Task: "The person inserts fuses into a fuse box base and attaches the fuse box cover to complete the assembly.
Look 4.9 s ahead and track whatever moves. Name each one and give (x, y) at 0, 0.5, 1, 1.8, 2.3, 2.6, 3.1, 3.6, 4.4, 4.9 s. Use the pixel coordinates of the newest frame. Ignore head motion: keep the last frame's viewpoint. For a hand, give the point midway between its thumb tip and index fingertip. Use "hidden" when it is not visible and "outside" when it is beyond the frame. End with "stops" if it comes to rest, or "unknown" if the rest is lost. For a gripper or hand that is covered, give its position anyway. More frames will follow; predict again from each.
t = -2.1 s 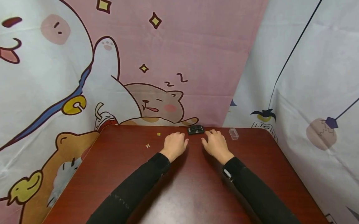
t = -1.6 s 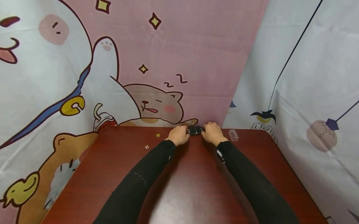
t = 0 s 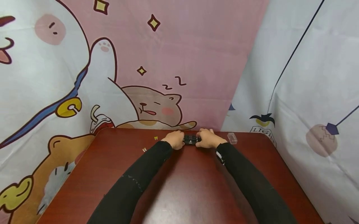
black fuse box base: (191, 140) (183, 153) (182, 158) stops
left hand: (183, 141) (175, 155) (174, 161) stops
right hand: (196, 142) (190, 157) (189, 162) (189, 161) (212, 147) (221, 144) (218, 144) stops

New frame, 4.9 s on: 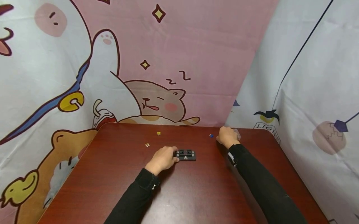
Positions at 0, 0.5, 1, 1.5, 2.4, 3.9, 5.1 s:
right hand: (220, 139) (220, 140) (213, 144) (194, 149) (188, 150) stops

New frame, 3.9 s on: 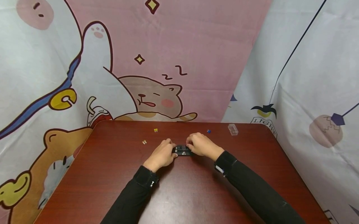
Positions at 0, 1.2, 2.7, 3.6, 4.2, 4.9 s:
blue blade fuse: (209, 131) (209, 131) (209, 131) (209, 132) (209, 133) (201, 135)
right hand: (186, 147) (188, 147) (212, 133) (212, 132) (212, 133) (203, 133)

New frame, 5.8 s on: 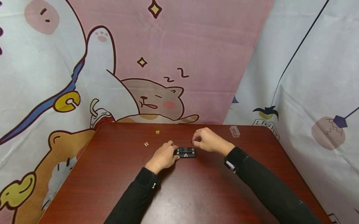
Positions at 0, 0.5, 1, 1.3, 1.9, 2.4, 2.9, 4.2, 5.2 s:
blue blade fuse: (192, 142) (191, 144) (190, 149) (190, 149) (190, 149) (189, 150) hidden hidden (191, 151)
right hand: (192, 144) (190, 146) (189, 150) (189, 151) (189, 151) (188, 151) (188, 152) (189, 152) (191, 143)

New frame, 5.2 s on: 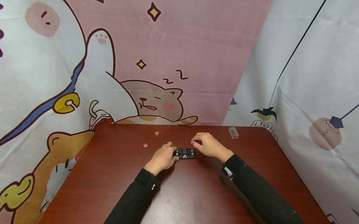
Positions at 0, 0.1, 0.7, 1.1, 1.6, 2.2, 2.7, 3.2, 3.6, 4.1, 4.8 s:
left hand: (177, 156) (177, 156) (177, 155) (177, 156) (177, 155) (174, 151) (156, 127) (155, 133) (155, 134) stops
right hand: (190, 144) (189, 144) (188, 155) stops

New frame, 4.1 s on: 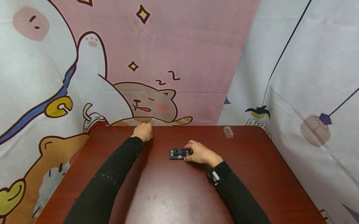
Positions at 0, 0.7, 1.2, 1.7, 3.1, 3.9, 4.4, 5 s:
left hand: (147, 137) (148, 137) (147, 137) (151, 134) (175, 147) (176, 150) stops

